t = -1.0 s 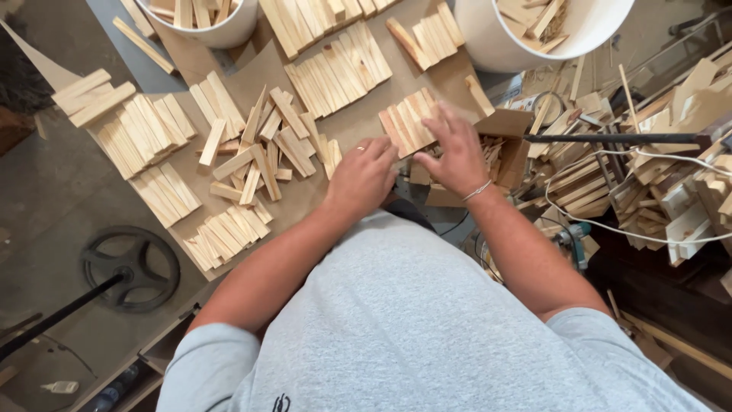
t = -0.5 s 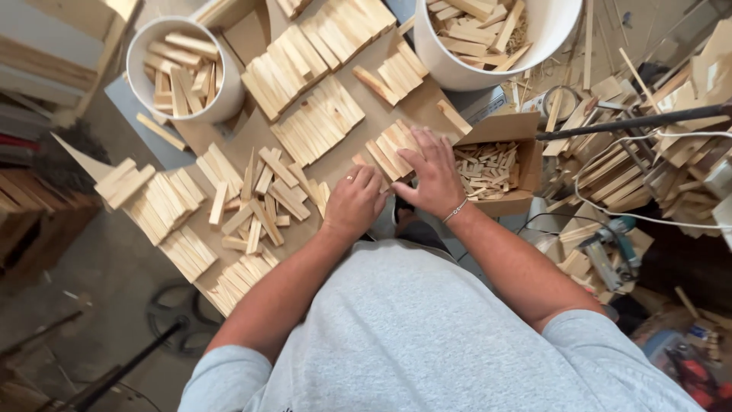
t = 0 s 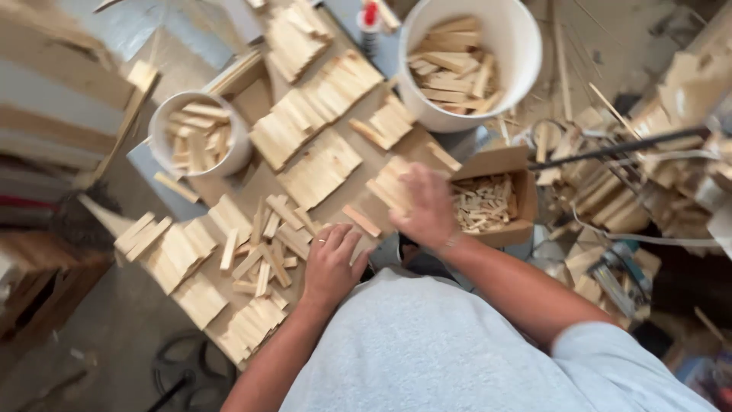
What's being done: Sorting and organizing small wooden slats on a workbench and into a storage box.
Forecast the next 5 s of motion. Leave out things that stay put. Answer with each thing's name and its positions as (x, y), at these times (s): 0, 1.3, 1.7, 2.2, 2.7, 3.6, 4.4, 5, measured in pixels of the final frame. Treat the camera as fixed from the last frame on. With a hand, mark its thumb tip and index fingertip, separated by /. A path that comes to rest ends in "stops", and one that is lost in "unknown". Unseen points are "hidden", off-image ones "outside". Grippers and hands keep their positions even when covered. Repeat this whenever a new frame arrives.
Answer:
pale wooden slat: hidden (274, 191) (376, 205) (369, 220) (362, 220) (369, 218) stops
pale wooden slat: hidden (256, 211) (255, 209) (255, 211) (249, 213) (332, 236) (409, 181) (408, 180)
left hand: (371, 249)/(361, 234) (259, 224)/(251, 218) (257, 225)/(253, 220) (250, 224)/(250, 216) (245, 226)/(247, 225) (321, 226)/(336, 226) (384, 194)/(385, 199) (385, 213)/(380, 204)
right hand: (390, 204)/(402, 172) (266, 215)/(258, 191) (382, 215)/(385, 208) (385, 241)/(372, 220) (379, 237)/(363, 218) (373, 213)/(377, 203) (412, 195)/(417, 181) (407, 203)/(416, 193)

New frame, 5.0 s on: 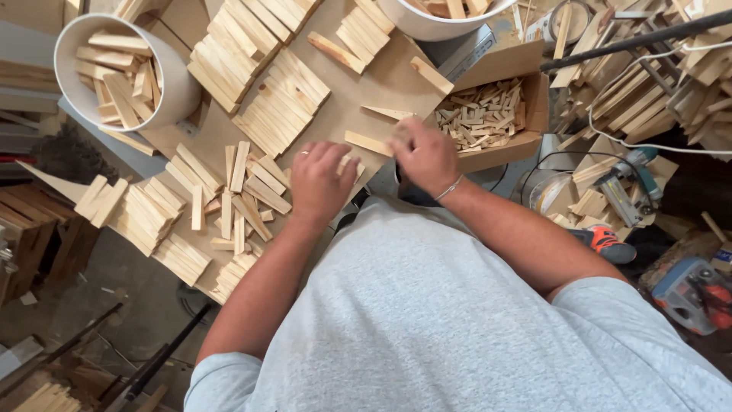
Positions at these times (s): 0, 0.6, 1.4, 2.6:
pale wooden slat: (355, 166) (355, 166) (339, 164) (333, 166)
pale wooden slat: (387, 112) (366, 130) (372, 134) (348, 151)
pale wooden slat: (369, 143) (366, 142) (362, 140) (338, 160)
left hand: (359, 158)/(352, 149) (387, 159)/(369, 149) (356, 158)/(338, 141) (348, 197)/(332, 188)
right hand: (387, 141)/(398, 127) (384, 146)/(389, 139) (390, 155)/(389, 140) (369, 174)/(350, 155)

